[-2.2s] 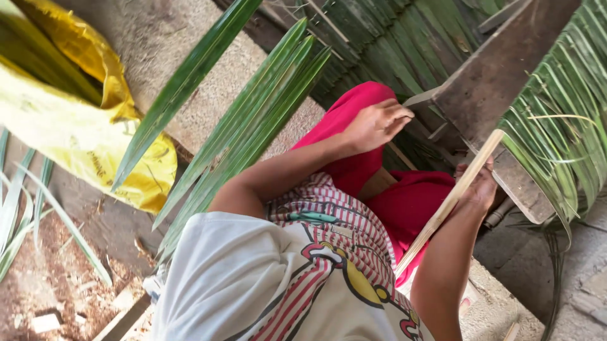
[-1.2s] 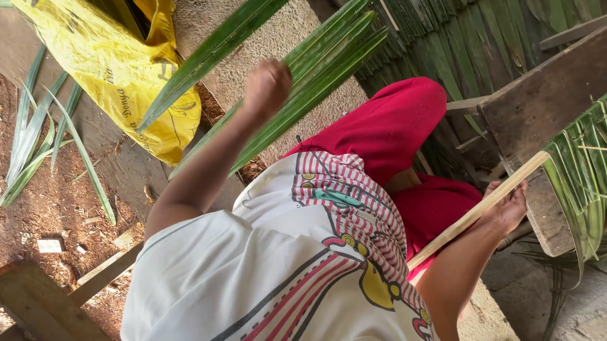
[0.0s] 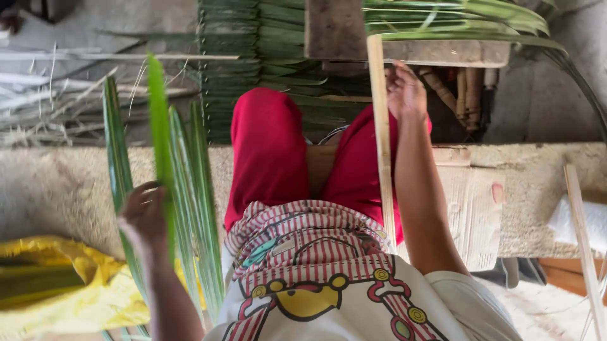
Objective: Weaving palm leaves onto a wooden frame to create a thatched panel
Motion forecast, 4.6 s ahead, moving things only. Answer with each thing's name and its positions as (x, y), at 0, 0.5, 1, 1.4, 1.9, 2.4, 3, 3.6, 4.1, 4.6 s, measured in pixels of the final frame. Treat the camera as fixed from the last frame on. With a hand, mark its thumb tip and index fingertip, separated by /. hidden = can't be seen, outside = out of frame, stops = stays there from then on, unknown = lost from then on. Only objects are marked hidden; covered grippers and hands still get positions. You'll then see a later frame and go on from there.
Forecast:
narrow green palm leaf: (161, 156) (309, 77) (344, 51) (354, 48) (381, 46) (395, 47) (403, 50) (403, 57) (403, 48) (403, 48)
left hand: (160, 188)/(159, 184) (344, 69)/(347, 62) (356, 42)/(355, 38) (354, 42)/(353, 33) (374, 50)/(354, 61) (375, 49)/(361, 57) (378, 48)/(368, 53) (363, 52)/(362, 41) (360, 45)/(358, 43) (354, 42)/(354, 48)
right hand: (395, 69)/(395, 61) (390, 69)/(394, 68) (395, 53)/(389, 54) (391, 38)/(398, 57) (385, 40)/(386, 56) (386, 43)/(385, 62) (417, 36)/(410, 51) (412, 48)/(409, 64) (413, 39)/(405, 57) (413, 37)/(404, 51)

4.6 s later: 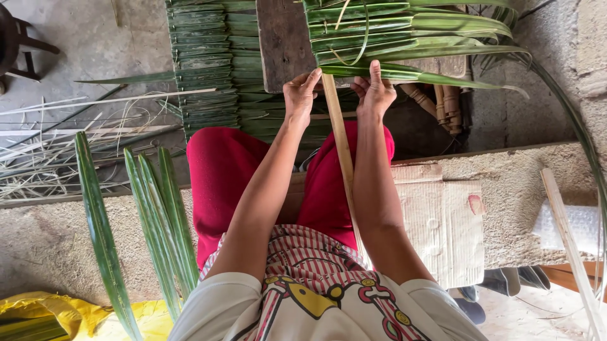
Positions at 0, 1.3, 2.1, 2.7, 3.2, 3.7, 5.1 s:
narrow green palm leaf: (368, 71) (371, 65) (368, 65) (370, 66) (369, 66) (371, 65) (389, 51)
thin stitching strip: (366, 11) (366, 11) (352, 10) (350, 61) (346, 66) (353, 62) (357, 17)
left hand: (319, 72)/(322, 76) (322, 65)/(316, 69) (336, 13)/outside (334, 42)/(329, 38) (332, 44)/(329, 32) (333, 48)/(330, 49) (260, 123)/(269, 120)
right hand: (376, 60)/(371, 73) (340, 60)/(342, 68) (337, 64)/(340, 71) (341, 67)/(339, 66) (339, 63)/(340, 65) (338, 65)/(341, 67) (336, 99)/(320, 93)

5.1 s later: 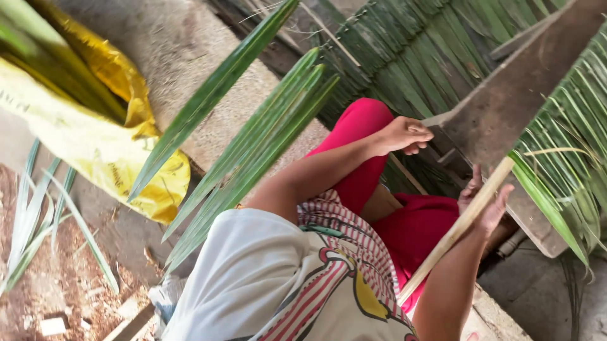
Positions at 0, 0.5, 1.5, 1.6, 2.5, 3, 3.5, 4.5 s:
bunch of green palm leaves: hidden hidden hidden hidden (37, 22) (47, 27) (49, 24) (77, 23)
right hand: (516, 186)/(490, 164) (486, 180)/(484, 171) (503, 198)/(500, 192) (505, 202)/(503, 196) (485, 188)/(485, 183) (485, 187)/(485, 184) (482, 184)/(482, 180) (483, 181)/(482, 176)

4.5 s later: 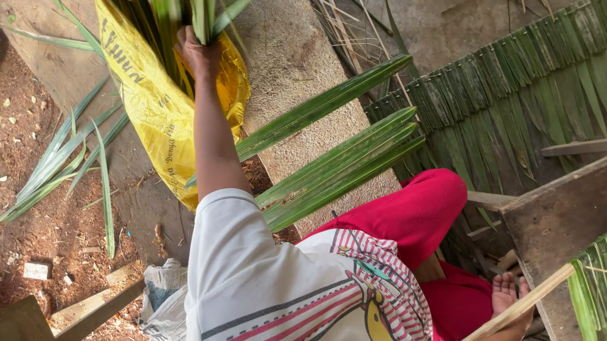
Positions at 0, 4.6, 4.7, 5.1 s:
bunch of green palm leaves: (197, 19) hidden (328, 82) (304, 137)
right hand: (524, 284)/(524, 278) (479, 82)/(460, 68) (409, 106)/(392, 100) (368, 167)/(364, 171)

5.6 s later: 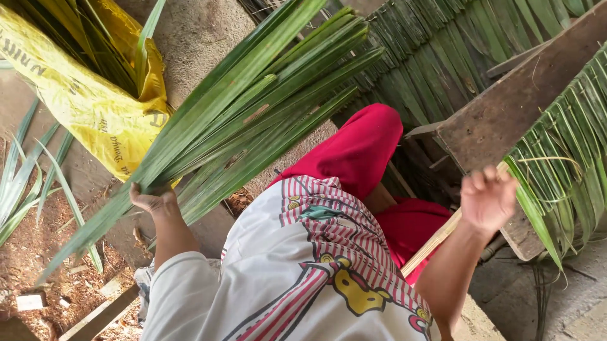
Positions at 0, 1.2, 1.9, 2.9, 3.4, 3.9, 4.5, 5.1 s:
bunch of green palm leaves: (242, 106) (285, 77) stops
long green palm leaf: hidden (209, 97) (194, 83) (463, 118) (465, 152) (478, 153) (469, 150) (464, 163)
left hand: (131, 184)/(133, 178) (216, 121)/(208, 112) (201, 50)/(199, 67) (488, 193)/(506, 191) (468, 178)/(499, 170) (484, 173)/(500, 168) (485, 168)/(491, 159) (482, 176)/(461, 164)
right hand: (515, 181)/(504, 179) (488, 206)/(484, 204) (484, 205)/(477, 201) (490, 212)/(490, 205) (503, 196)/(493, 203) (510, 193)/(496, 195) (497, 179)/(486, 185) (480, 176)/(472, 184)

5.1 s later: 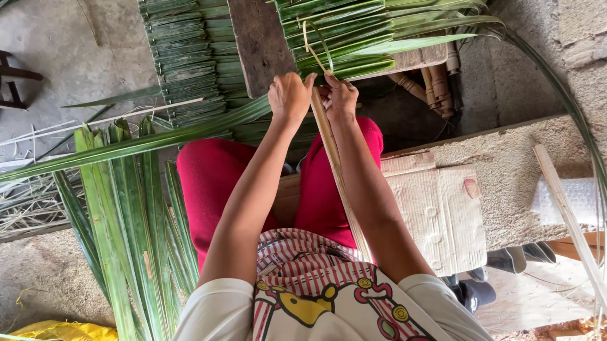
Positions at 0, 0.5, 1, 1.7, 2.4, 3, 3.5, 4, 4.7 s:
long green palm leaf: (299, 83) (321, 73) (344, 75) stops
left hand: (317, 77)/(297, 90) (311, 75)/(304, 87) (318, 73)/(301, 81) (303, 87)/(299, 70) (298, 67)/(300, 71) (298, 68)/(290, 93) (299, 70)/(297, 75) (294, 68)/(300, 76) (297, 75)/(298, 72)
right hand: (324, 70)/(330, 81) (322, 70)/(328, 81) (374, 65)/(349, 86) (368, 66)/(364, 79) (363, 59)/(371, 79) (364, 61)/(371, 83) (367, 64)/(369, 80) (367, 65)/(369, 81) (366, 66)/(364, 83)

